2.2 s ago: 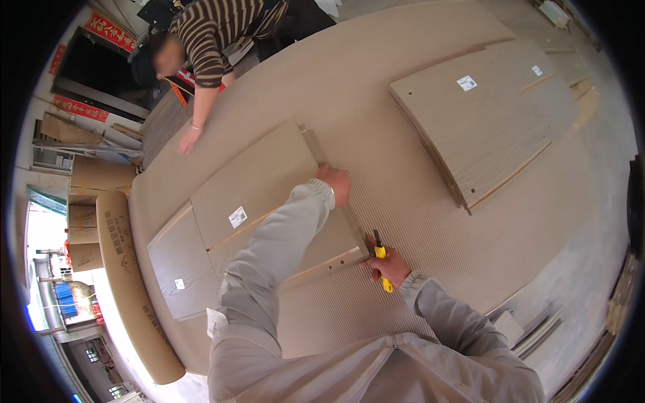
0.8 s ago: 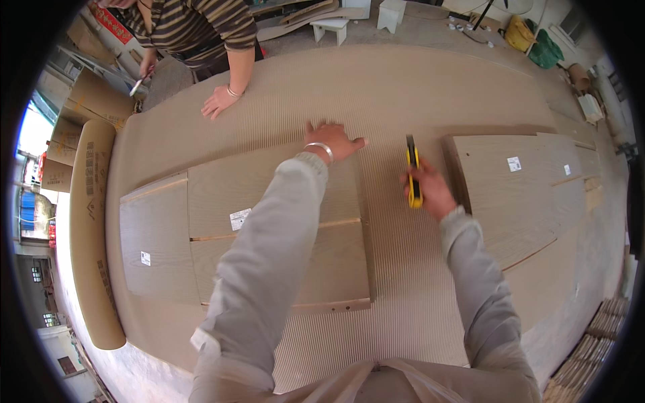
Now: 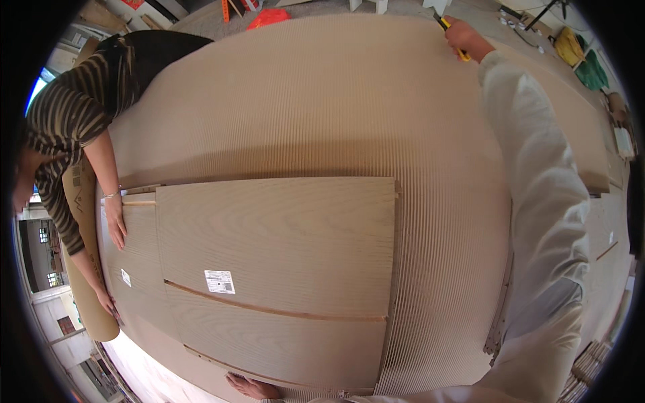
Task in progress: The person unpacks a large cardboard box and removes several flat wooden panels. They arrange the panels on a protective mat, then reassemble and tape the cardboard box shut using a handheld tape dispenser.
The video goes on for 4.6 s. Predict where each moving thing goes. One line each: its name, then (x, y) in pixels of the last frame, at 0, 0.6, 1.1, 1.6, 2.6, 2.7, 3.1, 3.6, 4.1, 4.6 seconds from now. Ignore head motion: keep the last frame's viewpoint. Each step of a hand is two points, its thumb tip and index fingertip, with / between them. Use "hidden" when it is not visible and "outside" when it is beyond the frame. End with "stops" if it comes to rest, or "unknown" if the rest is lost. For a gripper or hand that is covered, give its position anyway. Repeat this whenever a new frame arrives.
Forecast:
yellow utility knife: (453, 36) (458, 49) (465, 53) (461, 153) (415, 372) (411, 380) (398, 402) outside (401, 386) (497, 370)
long corrugated cardboard sheet: (569, 121) (569, 121) (569, 121) (569, 121) (569, 121) (569, 121) (569, 121) (569, 121) (521, 341) (544, 330)
shorter corrugated cardboard sheet: (282, 131) (282, 131) (282, 131) (282, 131) (282, 131) (282, 131) (282, 131) (243, 329) (221, 329) (229, 332)
right hand: (446, 33)/(436, 18) (446, 49)/(452, 47) (440, 48)/(437, 39) (458, 147)/(458, 128) (404, 400)/(406, 389) (402, 401)/(410, 392) outside outside (403, 391)/(416, 383) (486, 376)/(489, 371)

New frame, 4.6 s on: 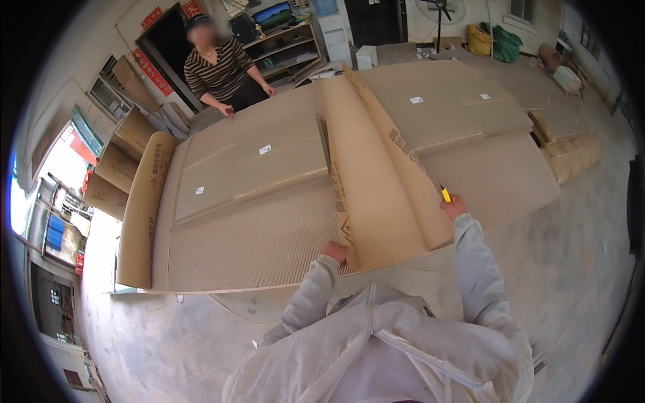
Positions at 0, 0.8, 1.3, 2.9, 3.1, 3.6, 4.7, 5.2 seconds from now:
yellow utility knife: (445, 194) (401, 317) (385, 321) (479, 326) hidden hidden hidden (418, 256)
long corrugated cardboard sheet: (474, 166) (458, 169) (458, 169) (458, 169) (458, 169) (458, 169) (467, 168) (468, 170)
shorter corrugated cardboard sheet: (257, 227) (281, 221) stops
left hand: (346, 254)/(342, 257) (344, 268)/(344, 274) (322, 247)/(328, 237) (338, 239)/(337, 223) (402, 283)/(402, 277) (407, 259)/(410, 269) (415, 236)/(414, 238) (430, 211)/(436, 221)
right hand: (442, 203)/(445, 204) (422, 314)/(420, 313) (377, 319)/(377, 318) (456, 328)/(453, 329) (444, 335)/(445, 337) (516, 269)/(512, 270) (550, 192)/(546, 192) (543, 173)/(545, 181)

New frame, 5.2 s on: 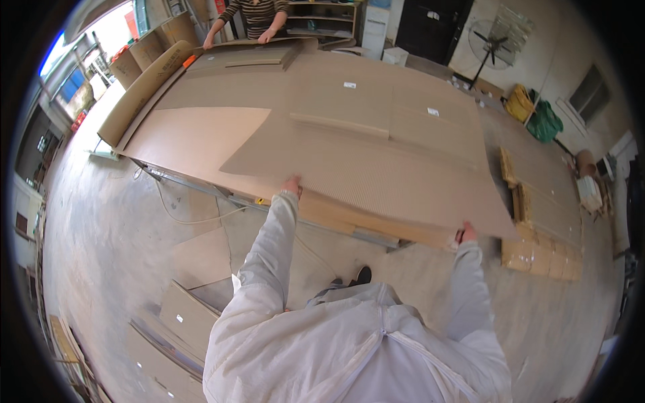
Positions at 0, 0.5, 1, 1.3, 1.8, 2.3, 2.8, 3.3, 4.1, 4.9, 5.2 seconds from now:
long corrugated cardboard sheet: (368, 166) (368, 215) (377, 180) (371, 174) (366, 194) (364, 181) (408, 157) (422, 164) (391, 169) (380, 176) (371, 167)
long stack of wooden panels: (388, 113) (384, 155) (387, 135) (387, 135) (387, 135) (387, 135) (387, 135) (387, 135) hidden hidden hidden
left hand: (295, 174)/(296, 184) (265, 218)/(267, 229) (282, 116)/(283, 126) (303, 106)/(309, 118) (347, 163)/(340, 140) (360, 130)/(364, 118) (391, 99)/(388, 89) (397, 87)/(396, 83) (378, 183)/(380, 178) (351, 161)/(358, 145) (370, 163)/(378, 151)
right hand: (465, 221)/(462, 230) (486, 269)/(482, 278) (505, 172)/(502, 180) (470, 147)/(464, 154) (412, 176)/(419, 165) (391, 168)/(403, 159) (387, 165)/(399, 159) (389, 159)/(401, 151) (410, 203)/(417, 191) (420, 179)/(425, 170) (424, 206)/(435, 198)

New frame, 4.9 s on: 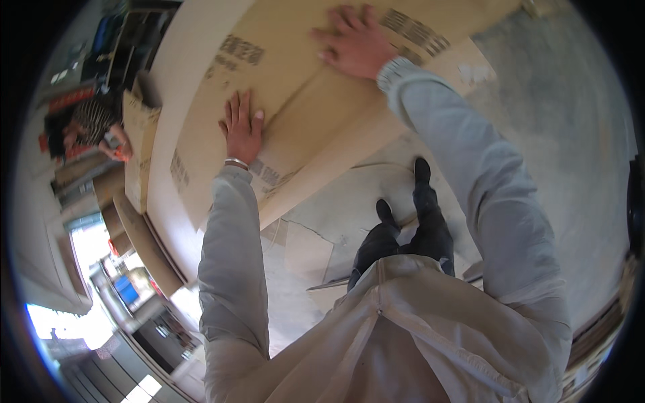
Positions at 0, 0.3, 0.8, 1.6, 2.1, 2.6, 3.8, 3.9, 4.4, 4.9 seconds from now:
orange tape dispenser: hidden hidden hidden hidden (506, 84) outside outside outside outside outside
long corrugated cardboard sheet: (302, 81) (296, 87) (294, 88) (306, 59) (309, 41) stops
left hand: (257, 117)/(242, 98) (268, 100)/(257, 78) (272, 97)/(261, 76) (284, 105)/(268, 82) (286, 106)/(271, 85) (285, 67)/(284, 63) outside outside outside (378, 42)/(346, 11)
right hand: (327, 45)/(319, 27) (376, 67)/(375, 40) (309, 159)/(311, 142) (363, 155)/(368, 148) (501, 114)/(506, 85) outside outside outside outside outside

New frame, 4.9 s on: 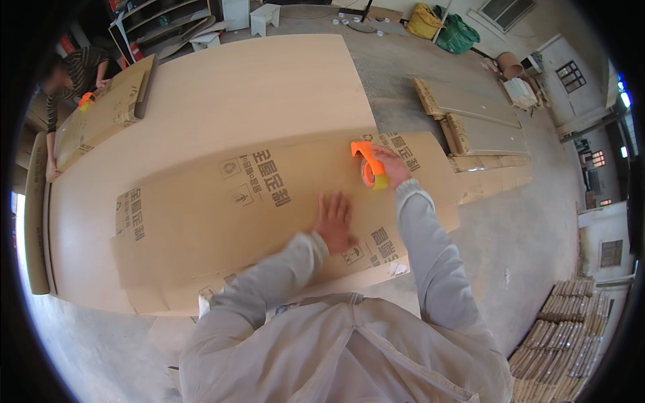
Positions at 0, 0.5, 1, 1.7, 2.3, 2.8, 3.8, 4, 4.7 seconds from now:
orange tape dispenser: (370, 164) (375, 184) (388, 294) (392, 285) (366, 325) (221, 237) (207, 218) (209, 216) (241, 328)
left hand: (356, 235)/(350, 199) (356, 262)/(355, 223) (357, 264)/(358, 222) (373, 247)/(381, 226) (352, 299)/(355, 306) (212, 162)/(209, 164) (200, 163)/(202, 162) (197, 230)/(198, 215) (211, 297)/(192, 258)
right hand: (376, 154)/(372, 148) (378, 175)/(372, 167) (391, 298)/(390, 287) (391, 282)/(390, 276) (376, 335)/(373, 326) (226, 242)/(228, 229) (205, 208)/(209, 200) (207, 203)/(209, 199) (243, 329)/(242, 318)

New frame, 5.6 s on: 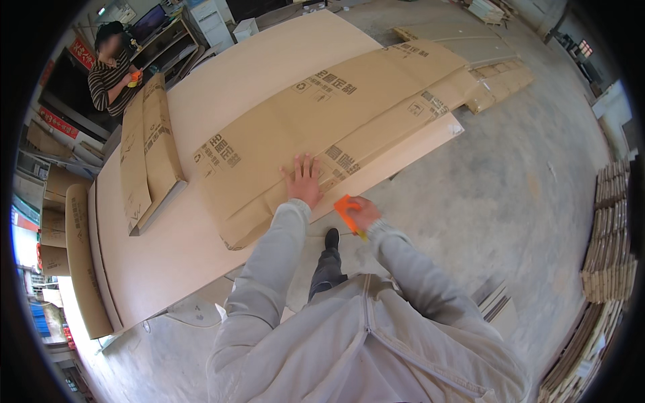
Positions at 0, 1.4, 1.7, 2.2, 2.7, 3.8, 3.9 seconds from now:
orange tape dispenser: (350, 214) (308, 165) (307, 170) (410, 98) (438, 87) (445, 96) (440, 97)
left hand: (322, 192)/(315, 159) (261, 205)/(246, 216) (263, 177)/(244, 176) (265, 171)/(243, 174) (371, 105)/(354, 98) (444, 95)/(435, 84) (444, 96)/(435, 86)
right hand: (347, 208)/(348, 204) (306, 162)/(293, 164) (300, 168)/(293, 172) (408, 95)/(397, 99) (438, 84)/(428, 86) (436, 81)/(432, 82) (433, 82)/(429, 83)

